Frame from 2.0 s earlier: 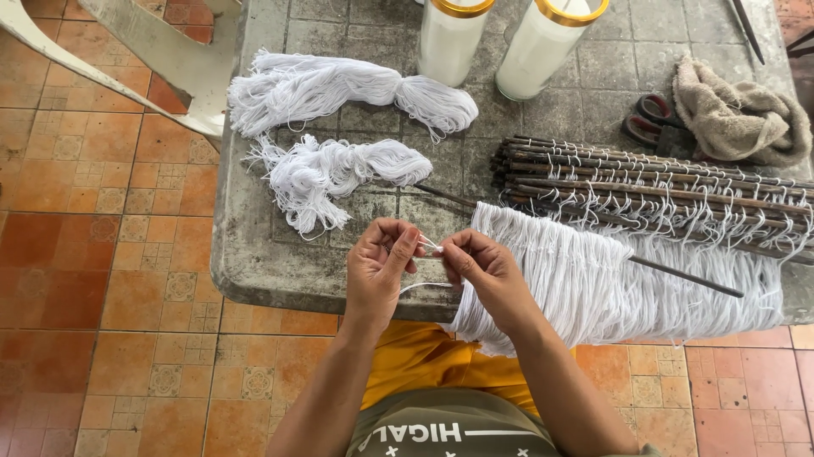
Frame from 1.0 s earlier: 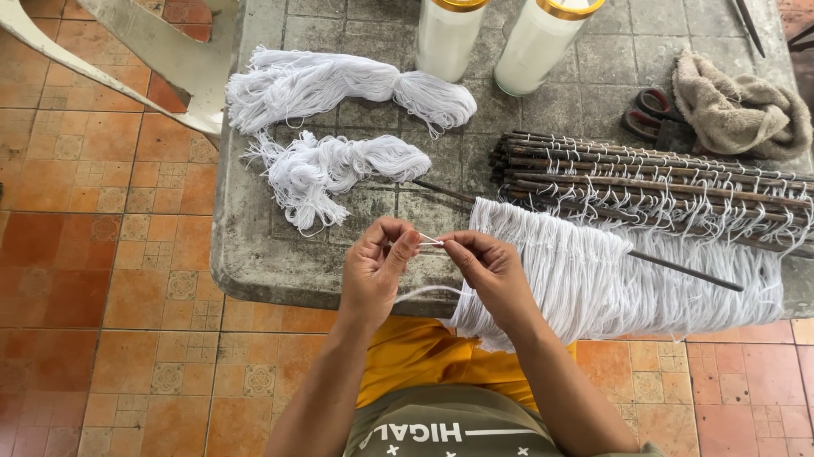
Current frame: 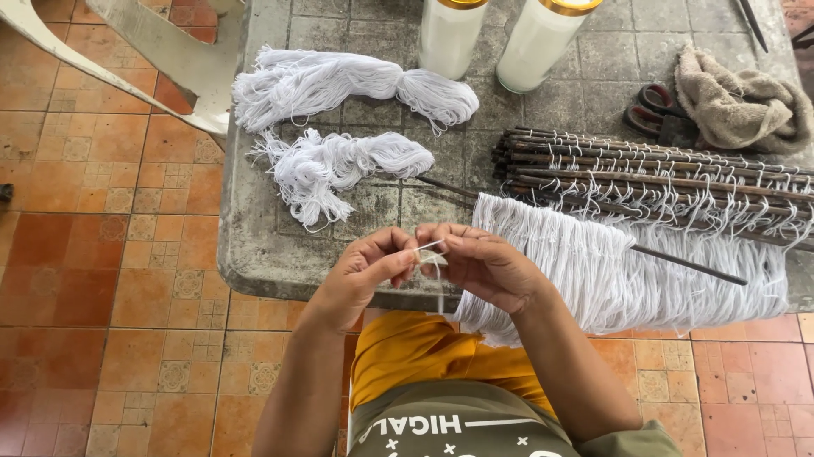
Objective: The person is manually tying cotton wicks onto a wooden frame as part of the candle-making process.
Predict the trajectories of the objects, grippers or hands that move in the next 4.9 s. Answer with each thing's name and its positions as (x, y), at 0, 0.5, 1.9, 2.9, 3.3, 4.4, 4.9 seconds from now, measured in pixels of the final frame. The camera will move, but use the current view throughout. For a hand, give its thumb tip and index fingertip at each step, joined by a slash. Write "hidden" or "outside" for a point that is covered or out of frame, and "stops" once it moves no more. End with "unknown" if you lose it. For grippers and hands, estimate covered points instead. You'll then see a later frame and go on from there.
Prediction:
small tangled bundle of white wicks: (340, 165) (340, 165) (330, 171) (304, 201) (304, 205) (305, 173) (305, 173)
white cotton wick strand: (431, 255) (458, 248) (417, 266) (405, 266) (404, 267) (450, 302) (481, 297)
white cotton wick strand: hidden hidden hidden hidden hidden (465, 240) (412, 231)
left hand: (412, 255)/(414, 265) (464, 246)/(460, 231) (388, 179)/(387, 135) (351, 222)/(351, 198) (330, 224)/(344, 214) (449, 247)/(477, 223) (331, 230)/(332, 216)
right hand: (447, 238)/(447, 250) (467, 207)/(437, 215) (535, 195)/(497, 190) (394, 212)/(395, 207) (387, 211)/(389, 206) (468, 230)/(476, 212) (521, 199)/(521, 191)

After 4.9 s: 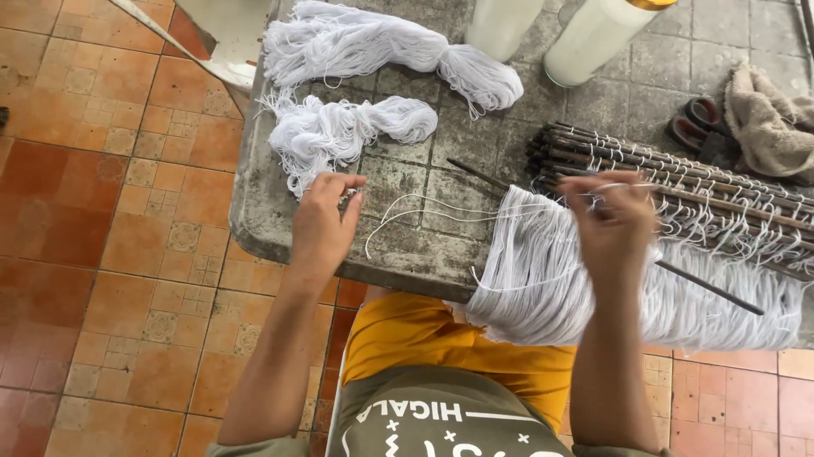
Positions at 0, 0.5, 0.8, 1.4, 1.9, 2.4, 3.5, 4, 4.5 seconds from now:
white cotton wick strand: (509, 287) (544, 267) (547, 265) (533, 274) hidden hidden hidden hidden hidden
white cotton wick strand: (445, 209) (398, 214) (395, 218) (384, 232) (461, 202) (448, 221) (458, 232) (479, 188) (471, 178)
left hand: (360, 197)/(361, 183) (368, 218)/(359, 221) (375, 255)/(358, 246) (377, 247)/(367, 244) (442, 238)/(435, 222) (453, 231)/(443, 231) (460, 234)/(456, 245) (395, 217)/(399, 236) (328, 203)/(323, 181)
right hand: (567, 191)/(570, 183) (426, 212)/(438, 212) (422, 215)/(435, 213) (389, 241)/(392, 241) (456, 214)/(441, 212) (461, 215)/(450, 209) (461, 230)/(446, 217) (599, 154)/(574, 156) (652, 141)/(639, 145)

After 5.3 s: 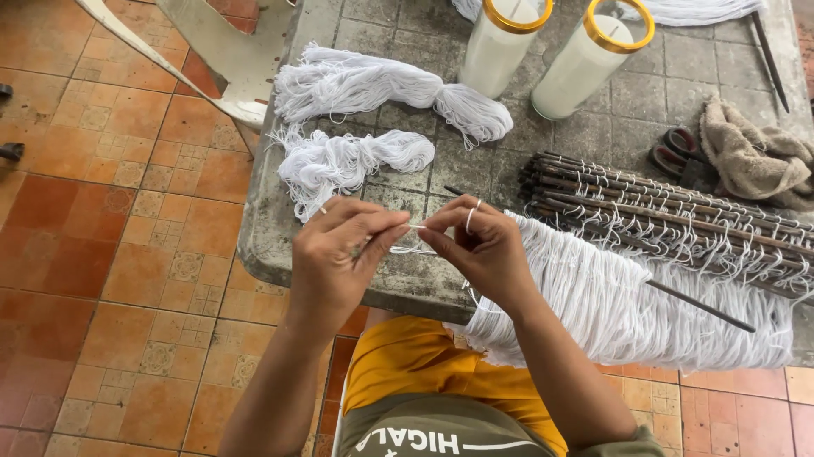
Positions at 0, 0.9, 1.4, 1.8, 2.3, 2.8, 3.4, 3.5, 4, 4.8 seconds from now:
white cotton wick strand: (416, 228) (422, 251) (473, 243) (469, 232) (457, 244) (450, 237) (465, 247) (465, 249) (471, 256) (452, 257)
left hand: (405, 224)/(411, 219) (471, 285)/(467, 285) (467, 239)/(466, 241) (469, 233)/(468, 235) (441, 224)/(431, 222) (432, 229)/(422, 219) (460, 257)/(455, 248) (458, 262)/(451, 253) (458, 237)/(455, 236) (454, 228)/(443, 222)
right hand: (421, 236)/(420, 226) (466, 236)/(470, 230) (470, 250)/(472, 249) (478, 233)/(470, 240) (480, 234)/(467, 248) (463, 237)/(464, 233) (462, 238)/(465, 235) (463, 240)/(467, 236) (498, 228)/(479, 247) (520, 211)/(491, 204)

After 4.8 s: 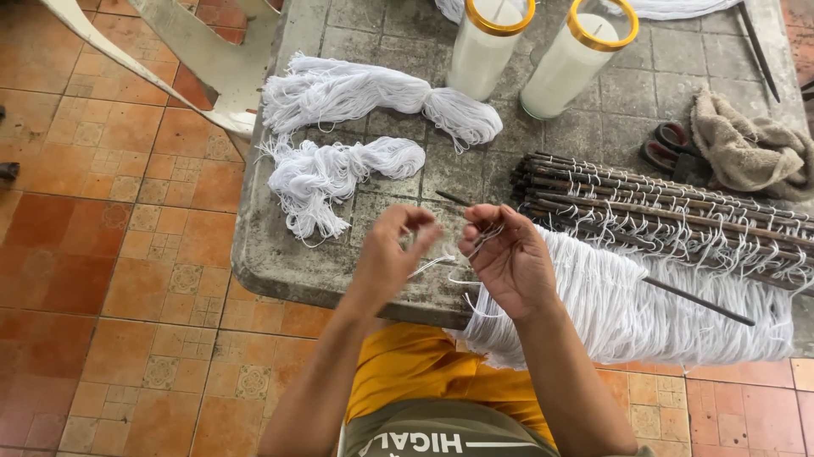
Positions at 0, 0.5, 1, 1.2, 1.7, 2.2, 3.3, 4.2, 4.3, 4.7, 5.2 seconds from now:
small tangled bundle of white wicks: (334, 174) (335, 189) (329, 188) (327, 185) (333, 192) (337, 167) stops
white cotton wick strand: (443, 260) (408, 276) (394, 285) (392, 283) (404, 281) hidden hidden hidden hidden hidden hidden
white cotton wick strand: hidden hidden hidden hidden (420, 218) (461, 327) (419, 232) (453, 243) (453, 246) (449, 249) (440, 265)
left hand: (443, 232)/(432, 225) (389, 194)/(393, 177) (384, 198)/(390, 174) (377, 199)/(381, 167) (383, 212)/(390, 198) (378, 164)/(390, 148) (365, 222)/(372, 217) (446, 253)/(450, 266) (447, 254)/(448, 275) (445, 254)/(446, 256) (441, 255)/(430, 233)
right hand: (508, 212)/(479, 206) (434, 227)/(439, 224) (398, 218)/(402, 205) (392, 219)/(394, 210) (421, 223)/(425, 220) (538, 362)/(537, 380) (469, 239)/(475, 249) (461, 240)/(445, 236) (457, 238)/(444, 235) (458, 234)/(443, 226) (451, 247)/(438, 242)

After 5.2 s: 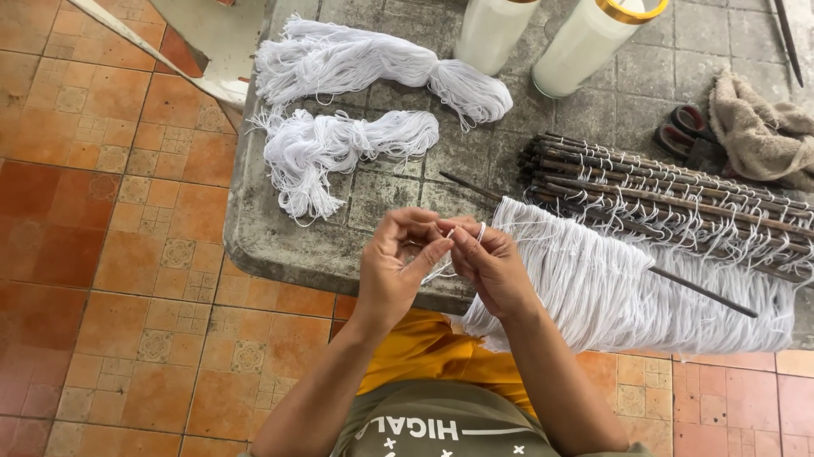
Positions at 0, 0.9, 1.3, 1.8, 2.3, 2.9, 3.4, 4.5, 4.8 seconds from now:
white cotton wick strand: (445, 251) (453, 208) (443, 206) (435, 236) (436, 236) (444, 256) (447, 222) (476, 234) (469, 236)
left hand: (447, 241)/(436, 217) (297, 211)/(306, 207) (286, 192)/(283, 198) (431, 229)/(433, 231) (420, 214)/(421, 218) (457, 259)/(463, 251) (474, 242)/(471, 235) (466, 228)/(468, 228) (456, 221)/(451, 218)
right hand: (456, 232)/(442, 226) (665, 174)/(658, 178) (588, 204)/(581, 203) (426, 244)/(431, 229) (506, 196)/(468, 215) (433, 261)/(434, 247) (486, 226)/(489, 222) (489, 225)/(482, 235) (489, 234)/(479, 238)

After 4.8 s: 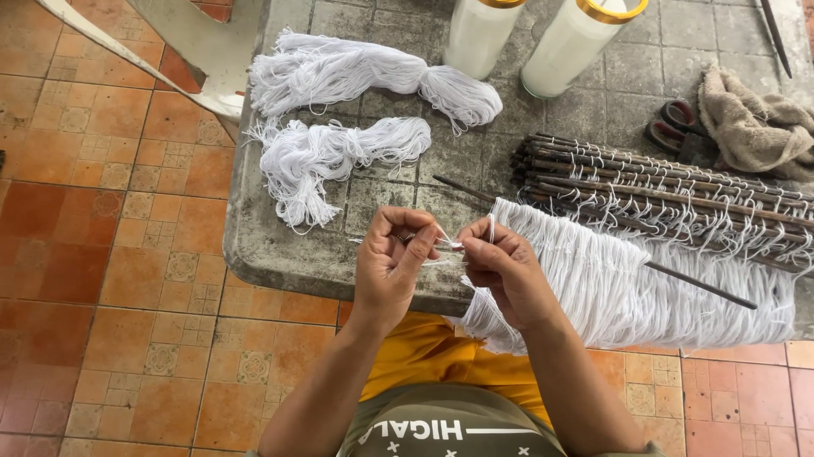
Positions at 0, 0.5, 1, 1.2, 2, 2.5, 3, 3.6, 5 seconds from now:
small tangled bundle of white wicks: (331, 155) (331, 155) (331, 155) (331, 155) (331, 155) (331, 155) (331, 155) (331, 155) (323, 182)
white cotton wick strand: (449, 244) (443, 241) (452, 246) (437, 250) (446, 233) (434, 231) (447, 233) (462, 239) hidden
left hand: (433, 230)/(429, 227) (418, 226)/(414, 222) (447, 256)/(448, 242) (433, 243)/(438, 225) (428, 229)/(430, 236) (432, 223)/(438, 227) (440, 234)/(447, 259) (446, 246)/(432, 212) (380, 204)/(381, 188)
right hand: (469, 241)/(460, 245) (466, 235)/(453, 236) (469, 243)/(441, 234) (435, 268)/(430, 234) (452, 238)/(458, 230) (441, 248)/(453, 227) (459, 214)/(460, 229) (508, 195)/(474, 182) (395, 217)/(396, 215)

